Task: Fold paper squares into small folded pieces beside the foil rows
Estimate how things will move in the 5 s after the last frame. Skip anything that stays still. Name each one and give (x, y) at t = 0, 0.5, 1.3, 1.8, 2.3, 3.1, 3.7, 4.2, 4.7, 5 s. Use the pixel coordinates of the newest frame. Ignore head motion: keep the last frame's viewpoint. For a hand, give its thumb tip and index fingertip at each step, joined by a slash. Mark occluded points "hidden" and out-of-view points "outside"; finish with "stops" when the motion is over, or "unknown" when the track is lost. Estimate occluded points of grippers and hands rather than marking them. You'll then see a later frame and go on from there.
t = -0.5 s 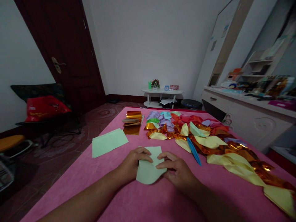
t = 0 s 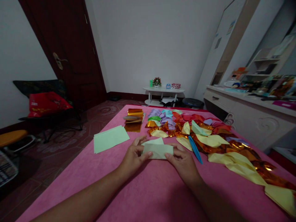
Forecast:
light green paper sheet: (157, 149) (158, 144) (160, 154) (162, 154) (162, 154) (163, 154) (163, 154) (162, 155) (159, 159) (159, 160)
left hand: (153, 152)/(153, 154) (151, 148)/(153, 145) (152, 150)/(153, 155) (153, 153)/(149, 161) (153, 152)/(149, 159) (152, 150)/(148, 158) (152, 151)/(148, 158) (152, 150)/(147, 157) (149, 153)/(146, 150) (146, 156)/(149, 151)
right hand: (165, 153)/(163, 157) (169, 153)/(167, 155) (168, 153)/(173, 164) (174, 148)/(173, 152) (174, 148)/(175, 153) (174, 148)/(177, 155) (175, 148)/(177, 154) (174, 148)/(177, 155) (169, 152)/(175, 152) (170, 155)/(171, 152)

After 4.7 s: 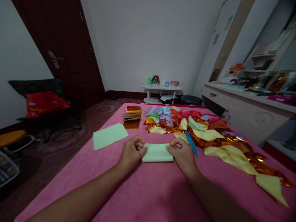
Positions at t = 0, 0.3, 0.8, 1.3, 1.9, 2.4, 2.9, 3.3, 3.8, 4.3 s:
light green paper sheet: (157, 153) (157, 155) (159, 155) (158, 156) (163, 156) (159, 156) (159, 152) (163, 159) (165, 155) (162, 157)
left hand: (147, 147)/(144, 145) (145, 151)/(147, 146) (154, 154)/(156, 156) (160, 160)/(161, 154) (164, 161)/(158, 155) (161, 154)/(158, 145) (158, 144)/(155, 149) (159, 153)/(153, 159) (153, 153)/(151, 158) (156, 152)/(153, 157)
right hand: (166, 146)/(172, 147) (168, 150)/(168, 147) (168, 149)/(168, 148) (168, 149)/(168, 148) (168, 148)/(168, 148) (168, 148)/(168, 147) (169, 142)/(170, 140) (171, 140)/(171, 143) (148, 167)/(151, 151) (164, 167)/(170, 145)

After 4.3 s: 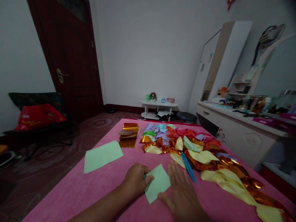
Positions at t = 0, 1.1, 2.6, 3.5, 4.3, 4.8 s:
light green paper sheet: (158, 183) (157, 176) (161, 182) (160, 185) (166, 175) (156, 176)
left hand: (151, 177)/(148, 182) (158, 198)/(159, 198) (160, 194)/(157, 194) (158, 183)/(156, 182) (144, 163)/(142, 166) (159, 169)/(158, 182)
right hand: (160, 195)/(166, 168) (170, 197)/(161, 173) (170, 184)/(162, 186) (167, 183)/(162, 187) (175, 175)/(174, 179) (160, 193)/(159, 190)

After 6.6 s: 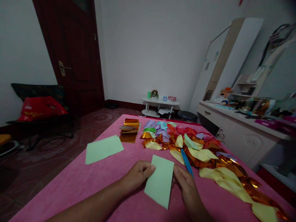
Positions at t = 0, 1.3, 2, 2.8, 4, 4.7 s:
light green paper sheet: (160, 180) (154, 179) (154, 177) (154, 183) (164, 162) (161, 165)
left hand: (156, 166)/(155, 180) (155, 161)/(152, 171) (155, 164)/(157, 162) (156, 165)/(157, 165) (160, 177)/(159, 155) (161, 181)/(158, 152)
right hand: (172, 168)/(170, 178) (166, 172)/(165, 184) (166, 171)/(163, 182) (168, 170)/(165, 184) (177, 163)/(176, 166) (170, 167)/(171, 177)

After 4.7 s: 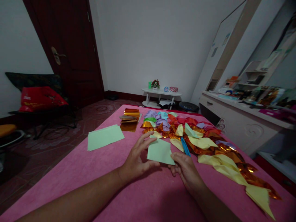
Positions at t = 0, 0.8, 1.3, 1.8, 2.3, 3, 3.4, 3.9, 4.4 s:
light green paper sheet: (160, 152) (157, 156) (162, 159) (166, 153) (163, 157) (156, 163) (155, 166) stops
left hand: (160, 166)/(158, 139) (147, 145)/(151, 144) (153, 149)/(150, 156) (152, 157)/(161, 152) (154, 166)/(158, 165) (149, 177)/(152, 179) (150, 183)/(152, 182) (150, 176)/(144, 186) (147, 177)/(144, 175)
right hand: (170, 153)/(170, 163) (170, 154)/(169, 161) (170, 153)/(172, 146) (174, 151)/(178, 144) (171, 153)/(174, 147) (174, 174)/(162, 170) (169, 191)/(164, 182) (167, 177)/(170, 179) (169, 175)/(172, 179)

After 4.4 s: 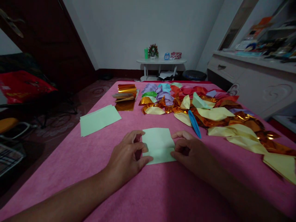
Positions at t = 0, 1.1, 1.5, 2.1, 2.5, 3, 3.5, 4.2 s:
light green paper sheet: (159, 146) (159, 131) (160, 133) (160, 130) stops
left hand: (150, 157)/(146, 155) (155, 148)/(153, 147) (153, 141)/(151, 149) (152, 139)/(149, 147) (151, 139)/(150, 142) (150, 138)/(149, 141) stops
right hand: (174, 153)/(179, 157) (172, 142)/(171, 145) (170, 142)/(174, 147) (172, 140)/(178, 145) (174, 138)/(177, 144) (174, 138)/(179, 145) (174, 139)/(180, 146) (171, 141)/(174, 131)

